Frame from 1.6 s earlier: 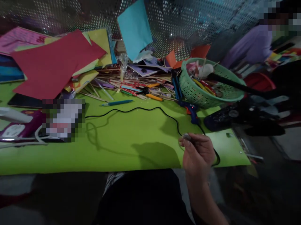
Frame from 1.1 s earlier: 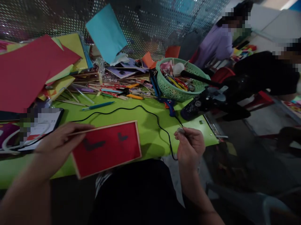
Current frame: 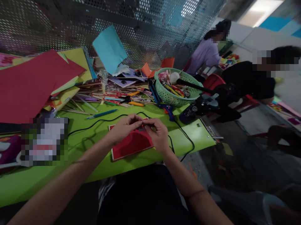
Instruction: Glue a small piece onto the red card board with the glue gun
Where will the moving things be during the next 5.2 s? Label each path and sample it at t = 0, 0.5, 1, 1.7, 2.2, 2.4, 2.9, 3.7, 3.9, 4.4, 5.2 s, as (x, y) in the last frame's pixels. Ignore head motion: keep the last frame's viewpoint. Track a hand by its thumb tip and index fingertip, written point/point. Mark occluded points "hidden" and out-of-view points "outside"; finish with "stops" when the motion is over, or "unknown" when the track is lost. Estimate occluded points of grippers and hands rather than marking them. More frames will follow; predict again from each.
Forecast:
small grey piece: (142, 124) (139, 126) (138, 124) (129, 112) (126, 109) (125, 109) (123, 108) (127, 111) stops
blue glue gun: (167, 109) (167, 109) (167, 109) (170, 111) (163, 112) (164, 108) (163, 102) (155, 112) (153, 114) (151, 115) (151, 116)
left hand: (145, 122)/(144, 122) (140, 125)/(140, 125) (140, 124)/(140, 121) (130, 112)/(129, 110) (127, 110)/(127, 109) (127, 110)/(126, 109) (124, 108)/(124, 107) (127, 112)/(127, 111) (128, 113)/(128, 111) stops
right hand: (146, 125)/(143, 123) (141, 126)/(141, 125) (144, 125)/(143, 122) (169, 117)/(172, 111) (168, 116)/(168, 110) (167, 114)/(166, 107) (159, 115)/(157, 108) (151, 115)/(149, 120) (149, 117)/(147, 122) (146, 119)/(147, 123) (145, 120)/(147, 124)

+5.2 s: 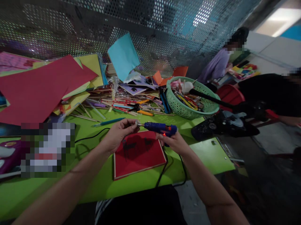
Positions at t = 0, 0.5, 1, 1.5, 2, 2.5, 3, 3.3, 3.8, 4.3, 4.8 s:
small grey piece: (137, 124) (137, 124) (137, 124) (137, 124) (138, 125) (138, 124) (138, 126) (137, 129) (131, 145) stops
blue glue gun: (161, 129) (162, 128) (162, 128) (162, 128) (164, 127) (178, 118) (180, 128) (183, 131) (178, 129) stops
left hand: (139, 126)/(137, 122) (139, 126)/(137, 122) (139, 126)/(137, 123) (139, 126)/(138, 122) (140, 127)/(138, 124) (139, 126)/(137, 122) (141, 128)/(137, 124) (143, 131)/(139, 127) (132, 147)/(132, 145) (134, 147)/(133, 147) (134, 146)/(134, 147)
right hand: (156, 135)/(157, 138) (156, 135)/(158, 138) (155, 136)/(159, 138) (155, 136)/(158, 137) (159, 133)/(159, 137) (176, 122)/(170, 124) (177, 127)/(178, 134) (179, 131)/(183, 139) (176, 129)/(180, 138) stops

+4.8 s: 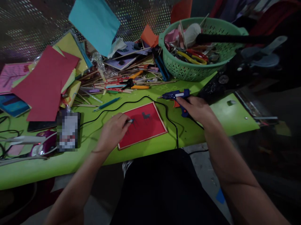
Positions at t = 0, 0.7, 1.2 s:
left hand: (130, 123)/(131, 123) (130, 121)/(132, 123) (126, 118)/(126, 116)

